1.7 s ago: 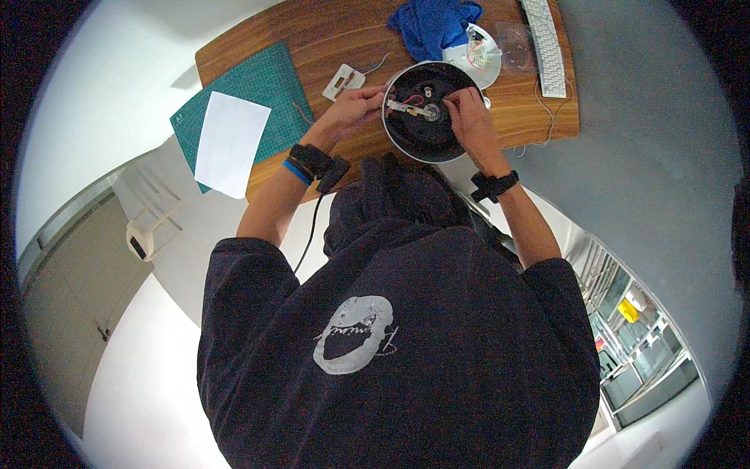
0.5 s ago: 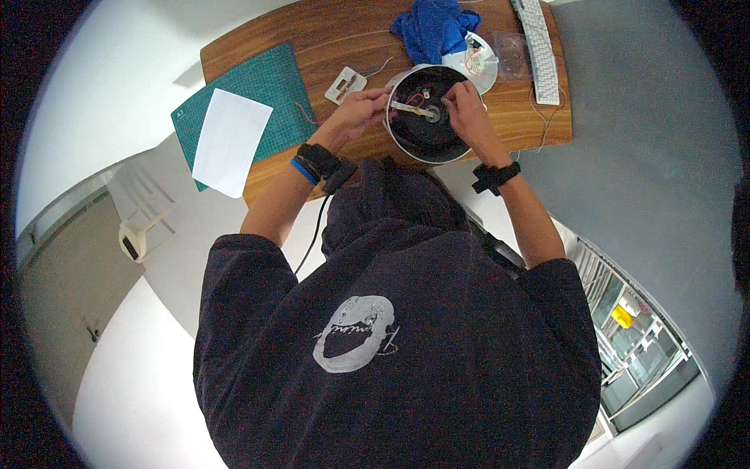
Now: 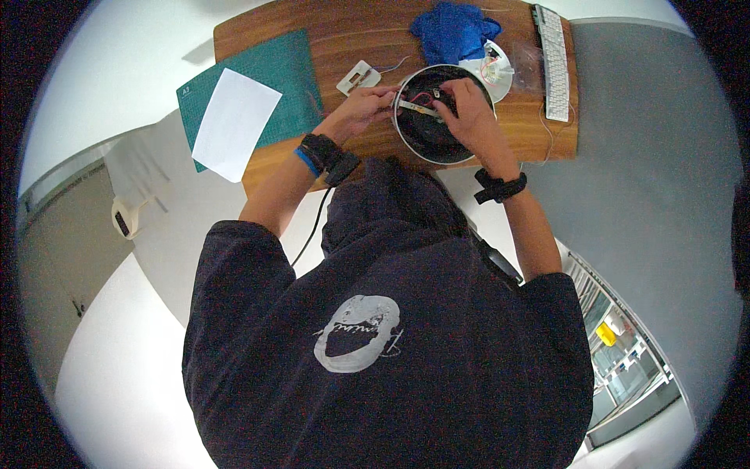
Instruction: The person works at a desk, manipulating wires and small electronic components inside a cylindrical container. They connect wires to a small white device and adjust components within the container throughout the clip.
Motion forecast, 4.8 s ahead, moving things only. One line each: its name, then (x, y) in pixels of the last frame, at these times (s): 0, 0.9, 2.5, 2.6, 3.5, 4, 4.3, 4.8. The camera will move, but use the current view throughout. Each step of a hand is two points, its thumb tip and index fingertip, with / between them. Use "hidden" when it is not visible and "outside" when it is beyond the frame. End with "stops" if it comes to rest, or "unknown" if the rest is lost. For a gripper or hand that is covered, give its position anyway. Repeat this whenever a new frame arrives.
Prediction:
white cylindrical cooker housing with black interior: (444, 114) (429, 111) (444, 117) stops
small white and blue control panel with wires: (359, 79) (359, 79) (403, 89) (406, 89) (404, 93) (403, 97) stops
left hand: (392, 93)/(401, 91) (387, 93)/(397, 88) (401, 106)/(410, 102) (401, 106)/(411, 103) (416, 102)/(421, 94) (411, 117)/(417, 103) (380, 91)/(403, 88) (395, 94)/(410, 94)
right hand: (439, 102)/(448, 89) (394, 74)/(385, 64) (423, 78)/(417, 70) (426, 78)/(419, 70) (426, 84)/(422, 83) (426, 87)/(411, 83) (423, 87)/(408, 84) (426, 81)/(418, 68)

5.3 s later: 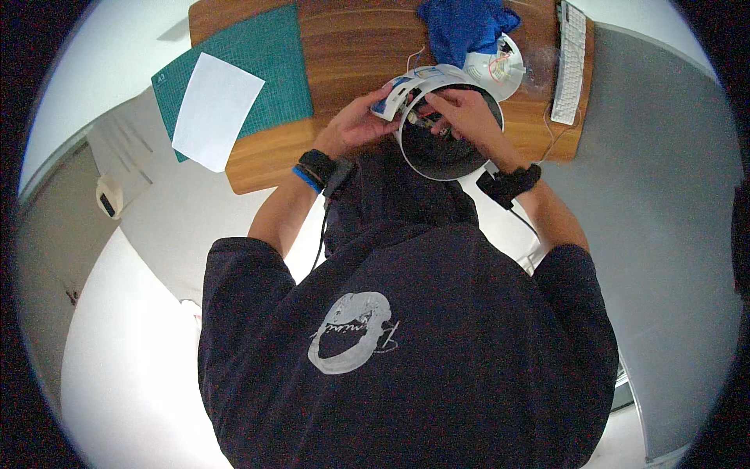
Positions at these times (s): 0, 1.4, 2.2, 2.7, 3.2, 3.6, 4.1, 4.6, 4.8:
left hand: (383, 87)/(401, 87) (381, 85)/(397, 86) (392, 100)/(400, 86) (391, 92)/(398, 80) (387, 91)/(395, 79) (380, 87)/(381, 82) stops
right hand: (428, 98)/(424, 102) (408, 86)/(413, 94) (407, 92)/(413, 96) (404, 90)/(408, 96) (405, 83)/(404, 96) stops

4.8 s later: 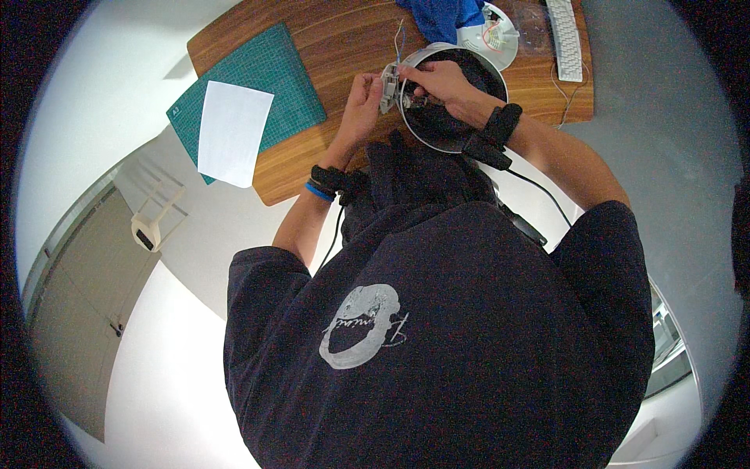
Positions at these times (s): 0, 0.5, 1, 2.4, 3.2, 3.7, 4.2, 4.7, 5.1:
small white and blue control panel with wires: (389, 88) (388, 88) (389, 83) (386, 75) (386, 79) (387, 76) (388, 74) stops
left hand: (379, 80)/(383, 78) (378, 82)/(379, 82) (387, 87)/(383, 82) (390, 80)/(388, 68) (392, 81)/(390, 77) (388, 81)/(392, 68) stops

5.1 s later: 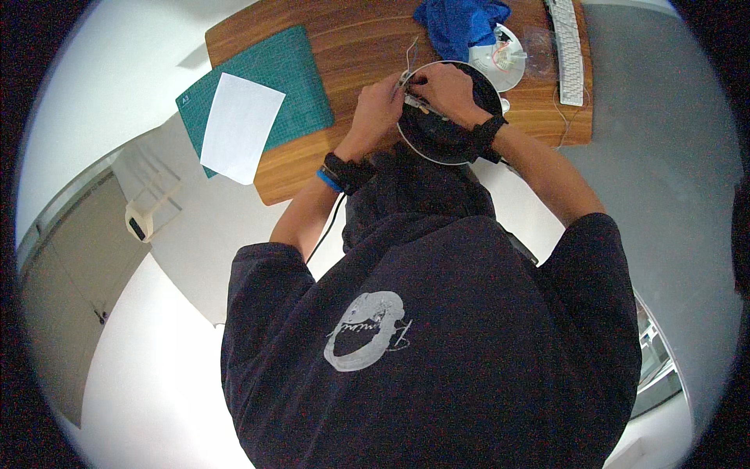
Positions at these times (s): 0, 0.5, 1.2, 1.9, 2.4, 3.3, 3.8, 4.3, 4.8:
left hand: (401, 89)/(405, 76) (401, 88)/(402, 75) (401, 89)/(403, 75) (402, 86)/(404, 73) (403, 84)/(404, 73) (404, 80)/(408, 69) stops
right hand: (412, 86)/(418, 81) (413, 85)/(419, 82) (410, 86)/(418, 83) (415, 82)/(419, 82) (411, 82)/(415, 82) (415, 77)/(416, 80) (421, 77)/(426, 77) stops

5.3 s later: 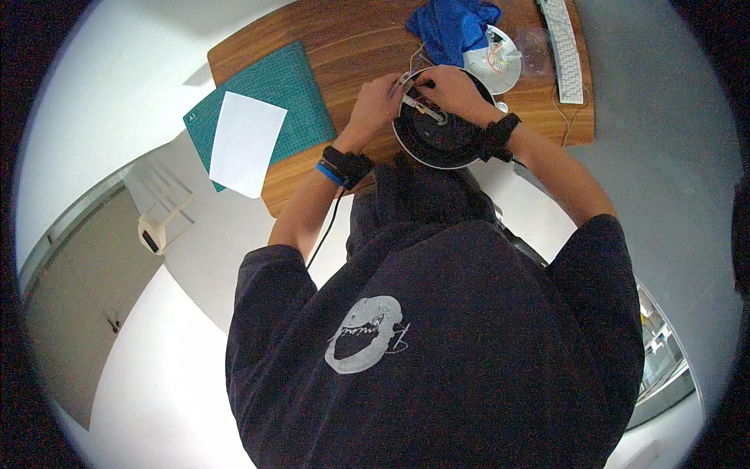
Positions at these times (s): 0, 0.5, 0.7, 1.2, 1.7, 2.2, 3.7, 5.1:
small white and blue control panel with wires: (402, 82) (403, 82) (403, 82) (403, 82) (400, 85) (385, 92) (376, 115) (378, 109)
screwdriver with red and white handle: hidden hidden hidden hidden hidden hidden (454, 80) (431, 99)
left hand: (402, 85)/(403, 77) (402, 87)/(404, 80) (401, 88)/(403, 80) (403, 87)/(404, 78) (400, 93)/(402, 82) (384, 98)/(383, 87) (381, 116)/(379, 107) (381, 110)/(379, 101)
right hand: (420, 89)/(417, 83) (421, 96)/(412, 88) (422, 97)/(413, 86) (419, 100)/(415, 90) (463, 79)/(466, 74) (497, 115)/(491, 100) (470, 81)/(463, 72) (449, 102)/(447, 88)

